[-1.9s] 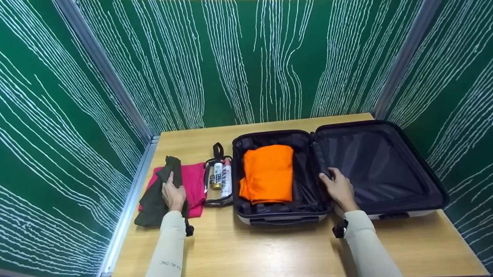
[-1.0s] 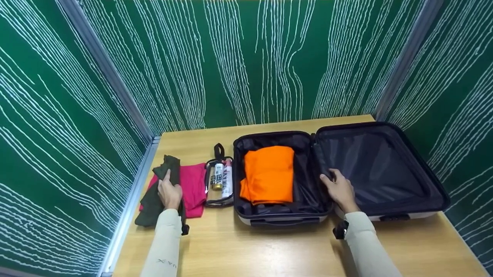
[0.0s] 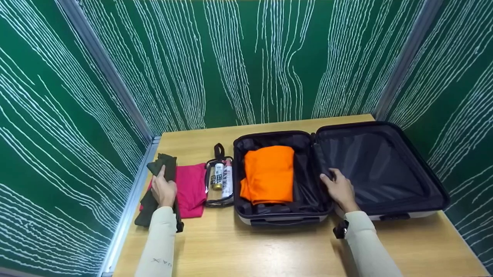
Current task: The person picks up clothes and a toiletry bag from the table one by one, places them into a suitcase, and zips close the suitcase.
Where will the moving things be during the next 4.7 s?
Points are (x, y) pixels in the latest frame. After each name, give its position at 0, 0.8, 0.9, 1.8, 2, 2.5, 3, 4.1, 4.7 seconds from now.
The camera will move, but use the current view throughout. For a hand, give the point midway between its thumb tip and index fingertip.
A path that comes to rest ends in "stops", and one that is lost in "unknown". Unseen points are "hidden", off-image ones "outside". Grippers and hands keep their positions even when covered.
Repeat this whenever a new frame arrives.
dark green folded shirt: (158, 190) (156, 188) (156, 188) (155, 185) (155, 183) (154, 181) (155, 179) (158, 175) (162, 172)
left hand: (175, 172) (170, 169) (169, 169) (164, 165) (163, 165) (161, 163) (160, 160) (162, 155) (164, 152)

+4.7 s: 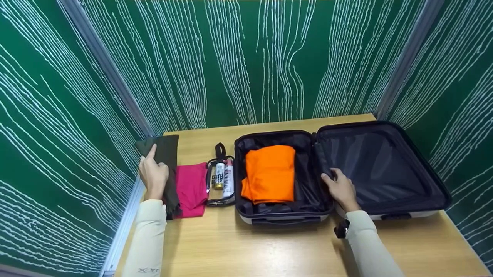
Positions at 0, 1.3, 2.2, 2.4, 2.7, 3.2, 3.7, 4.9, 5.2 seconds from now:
dark green folded shirt: (163, 172) (169, 168) (173, 165) (173, 164) (174, 164) (176, 163) (177, 162) (180, 160) (181, 160)
left hand: (166, 152) (170, 147) (175, 144) (176, 143) (177, 142) (179, 141) (180, 140) (183, 139) (184, 138)

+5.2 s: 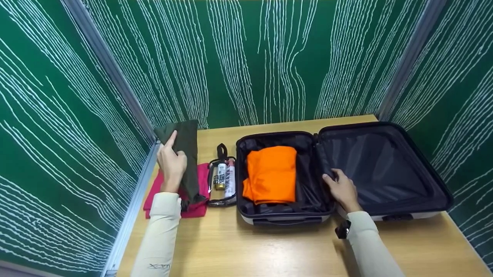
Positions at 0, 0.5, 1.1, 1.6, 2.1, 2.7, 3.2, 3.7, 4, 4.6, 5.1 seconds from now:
dark green folded shirt: (183, 160) (185, 158) (188, 156) (192, 154) (196, 153) (200, 151) (204, 150) (206, 150) (208, 150) (211, 147) (215, 145)
left hand: (186, 138) (188, 137) (191, 135) (195, 133) (199, 131) (204, 129) (207, 129) (210, 129) (212, 129) (216, 127) (220, 125)

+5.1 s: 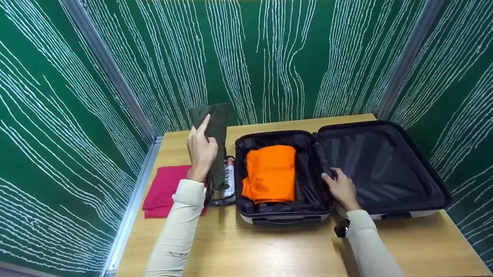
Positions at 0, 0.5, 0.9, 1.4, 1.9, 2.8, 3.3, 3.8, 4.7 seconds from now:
dark green folded shirt: (214, 144) (218, 142) (222, 139) (229, 136) (233, 134) (243, 136) (247, 138) (246, 141) (241, 146)
left hand: (219, 123) (222, 122) (227, 119) (235, 117) (239, 116) (251, 117) (256, 120) (255, 122) (250, 128)

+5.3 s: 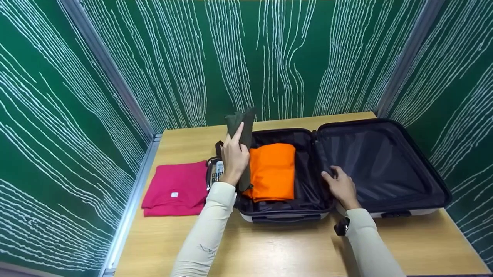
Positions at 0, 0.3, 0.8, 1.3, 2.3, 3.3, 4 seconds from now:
dark green folded shirt: (241, 148) (245, 151) (252, 154) (258, 158) (264, 168) (269, 170) (275, 172)
left hand: (251, 131) (256, 133) (265, 136) (272, 142) (290, 156) (306, 171) (318, 182)

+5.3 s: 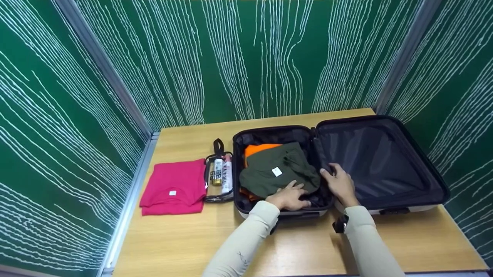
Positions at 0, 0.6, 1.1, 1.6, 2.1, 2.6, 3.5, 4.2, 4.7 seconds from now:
left hand: (320, 197) (316, 198) (299, 187) (254, 158) (218, 173) (213, 184) (212, 192) (210, 190) (206, 189)

